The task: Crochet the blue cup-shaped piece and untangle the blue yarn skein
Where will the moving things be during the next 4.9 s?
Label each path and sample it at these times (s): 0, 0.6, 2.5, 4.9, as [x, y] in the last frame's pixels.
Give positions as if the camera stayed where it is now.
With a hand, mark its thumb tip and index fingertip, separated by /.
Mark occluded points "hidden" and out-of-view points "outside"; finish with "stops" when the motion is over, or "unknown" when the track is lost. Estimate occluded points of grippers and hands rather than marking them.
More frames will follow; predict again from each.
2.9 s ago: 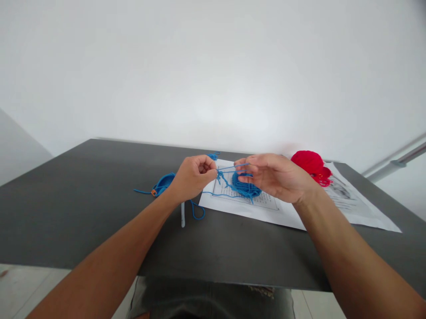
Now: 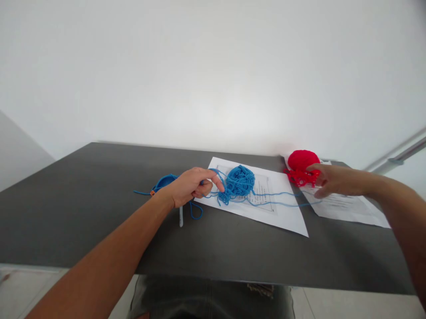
tangled bunch of loose blue yarn: [224, 193] [222, 197] [334, 148] hidden
left hand: [219, 177]/[223, 192] [229, 191]/[229, 191] [216, 172]/[219, 175] unknown
right hand: [317, 189]/[309, 175] [224, 191]/[222, 197] unknown

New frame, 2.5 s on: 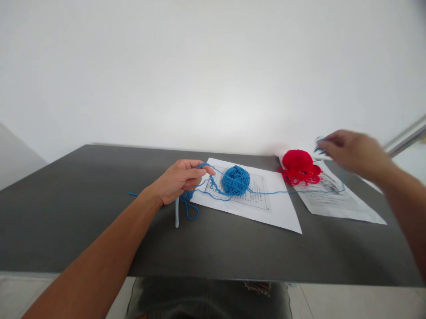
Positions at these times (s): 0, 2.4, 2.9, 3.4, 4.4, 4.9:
tangled bunch of loose blue yarn: [321, 146] hidden [278, 175] [277, 178] outside [415, 135]

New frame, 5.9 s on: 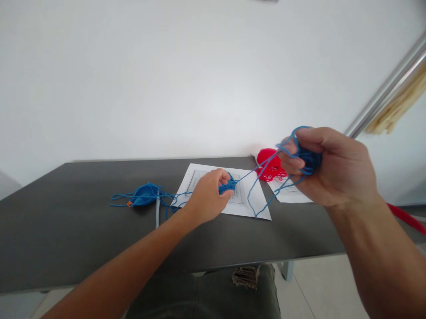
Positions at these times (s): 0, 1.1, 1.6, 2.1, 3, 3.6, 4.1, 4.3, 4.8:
tangled bunch of loose blue yarn: [305, 158] [286, 207] [279, 217] [280, 216] [274, 220] [271, 219] [223, 211] [224, 213] [231, 219]
left hand: [231, 191]/[231, 183] [209, 182]/[204, 186] [192, 221]/[178, 226] [233, 215]/[232, 211] [224, 211]/[221, 212] [240, 233]/[239, 241] [242, 250]/[243, 245] [235, 261]/[238, 236] [249, 272]/[250, 245]
right hand: [292, 133]/[317, 153] [273, 189]/[266, 191] [270, 218]/[274, 221] [272, 213]/[273, 219] [271, 216]/[262, 215] [270, 218]/[263, 218] [223, 219]/[218, 197] [229, 220]/[221, 197] [231, 228]/[220, 200]

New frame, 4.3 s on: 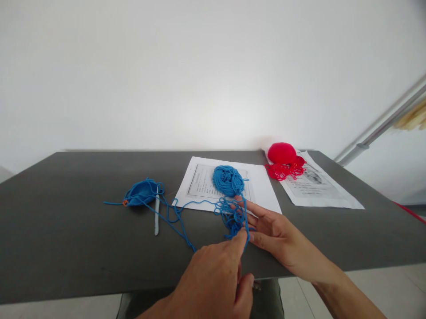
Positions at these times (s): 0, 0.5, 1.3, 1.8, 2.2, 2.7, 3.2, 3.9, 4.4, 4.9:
tangled bunch of loose blue yarn: [232, 218] [240, 225] [305, 154] [313, 183] [279, 228] [231, 221] [249, 209] [248, 248] [229, 229] [300, 174]
left hand: [246, 279]/[247, 244] [261, 289]/[261, 254] [260, 280]/[261, 249] [260, 276]/[261, 259] [276, 255]/[284, 272] [264, 290]/[267, 271] [260, 285]/[263, 269] [268, 253]/[273, 258] [258, 295]/[261, 274] [231, 215]/[227, 231]
right hand: [242, 233]/[229, 200] [242, 239]/[228, 204] [313, 148]/[313, 152] [316, 175]/[313, 173] [267, 220]/[269, 219] [270, 214]/[264, 206] [240, 214]/[240, 214] [250, 251]/[238, 238] [229, 242]/[218, 209] [290, 175]/[294, 175]

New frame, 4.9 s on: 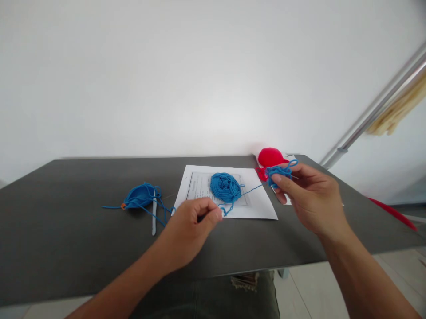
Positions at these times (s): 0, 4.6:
tangled bunch of loose blue yarn: [280, 174] [131, 198]
left hand: [223, 212]/[220, 226] [143, 152]/[141, 152]
right hand: [271, 175]/[275, 174] [118, 202]/[125, 192]

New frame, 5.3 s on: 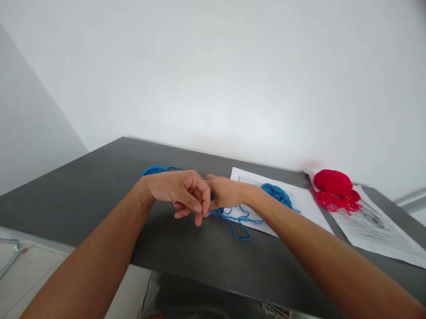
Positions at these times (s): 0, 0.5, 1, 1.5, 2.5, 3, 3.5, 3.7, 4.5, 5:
tangled bunch of loose blue yarn: [217, 206] [361, 71] [361, 98] [361, 124] [263, 166] [264, 160] [287, 131] [287, 123] [205, 193] [191, 220]
left hand: [209, 213]/[205, 216] [207, 186]/[207, 188] [199, 163]/[197, 166] [202, 176]/[197, 175] [204, 188]/[200, 188] [212, 194]/[209, 188] [216, 181]/[207, 187] [216, 179]/[205, 185] [215, 168]/[204, 174] [219, 196]/[220, 203]
right hand: [203, 213]/[199, 197] [346, 66]/[344, 80] unknown

